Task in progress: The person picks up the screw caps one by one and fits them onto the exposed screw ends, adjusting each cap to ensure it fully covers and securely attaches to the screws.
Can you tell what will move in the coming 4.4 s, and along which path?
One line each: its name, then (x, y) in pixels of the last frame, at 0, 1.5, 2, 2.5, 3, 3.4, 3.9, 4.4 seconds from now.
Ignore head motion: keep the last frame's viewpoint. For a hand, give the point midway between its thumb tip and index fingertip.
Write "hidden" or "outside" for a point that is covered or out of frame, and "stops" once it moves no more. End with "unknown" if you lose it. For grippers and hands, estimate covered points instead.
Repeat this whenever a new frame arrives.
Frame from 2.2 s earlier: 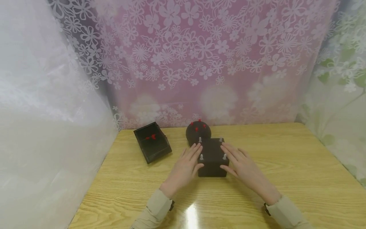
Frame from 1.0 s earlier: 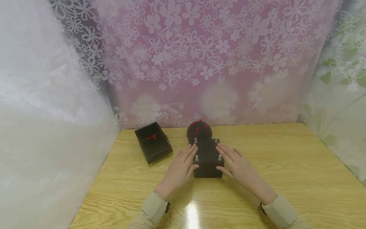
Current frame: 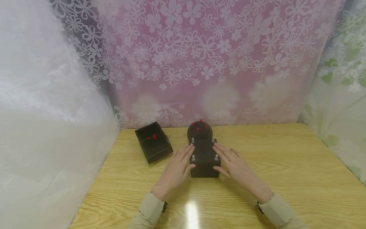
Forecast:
left hand: (198, 155) (195, 153) (167, 127) (158, 121) (158, 127) (160, 136) stops

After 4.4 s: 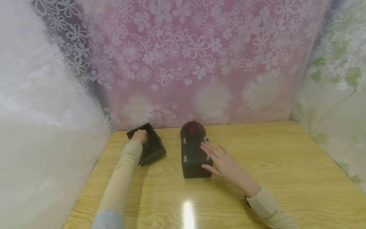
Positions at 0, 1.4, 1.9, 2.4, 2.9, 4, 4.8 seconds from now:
red screw cap: hidden (151, 138) (155, 138) (164, 138) (173, 137) (184, 137) (185, 140)
left hand: (152, 138) (156, 137) (160, 136) (170, 136) (179, 135) (190, 136) (191, 138)

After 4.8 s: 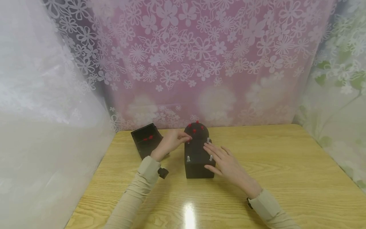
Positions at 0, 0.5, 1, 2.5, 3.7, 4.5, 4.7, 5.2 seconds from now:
red screw cap: (145, 139) (145, 139) (145, 139) hidden hidden hidden (154, 144) (156, 143)
left hand: (194, 138) (190, 132) (179, 128) (153, 135) (152, 140) (158, 144) (161, 144) (162, 143)

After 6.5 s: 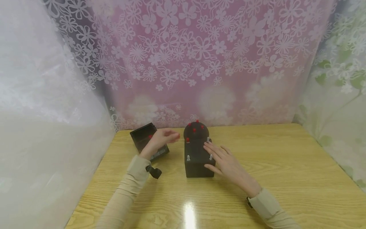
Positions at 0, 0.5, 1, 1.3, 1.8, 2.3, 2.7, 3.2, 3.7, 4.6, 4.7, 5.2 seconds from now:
red screw cap: (178, 137) (187, 132) (199, 131) (205, 133) (207, 136) (208, 136) stops
left hand: (183, 134) (192, 130) (204, 130) (209, 132) (211, 133) (213, 134) (213, 134) (213, 136) (210, 129) (177, 118) (172, 117) (157, 117)

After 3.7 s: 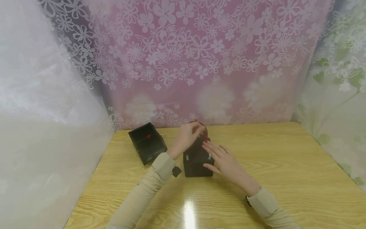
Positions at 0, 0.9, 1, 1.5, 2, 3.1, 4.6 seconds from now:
red screw cap: (149, 136) (149, 136) (149, 136) (149, 136) (149, 136) hidden (156, 139)
left hand: (208, 129) (175, 117) (170, 116) (155, 117) (151, 125) (153, 138) (161, 140)

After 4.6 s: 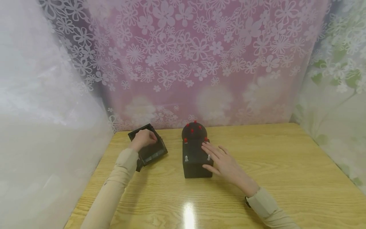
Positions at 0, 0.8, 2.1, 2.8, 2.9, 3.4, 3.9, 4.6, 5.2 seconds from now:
red screw cap: (155, 140) (161, 140) (176, 148) (182, 150) (184, 151) (187, 153) stops
left hand: (160, 141) (165, 142) (182, 147) (187, 149) (188, 150) (191, 153) stops

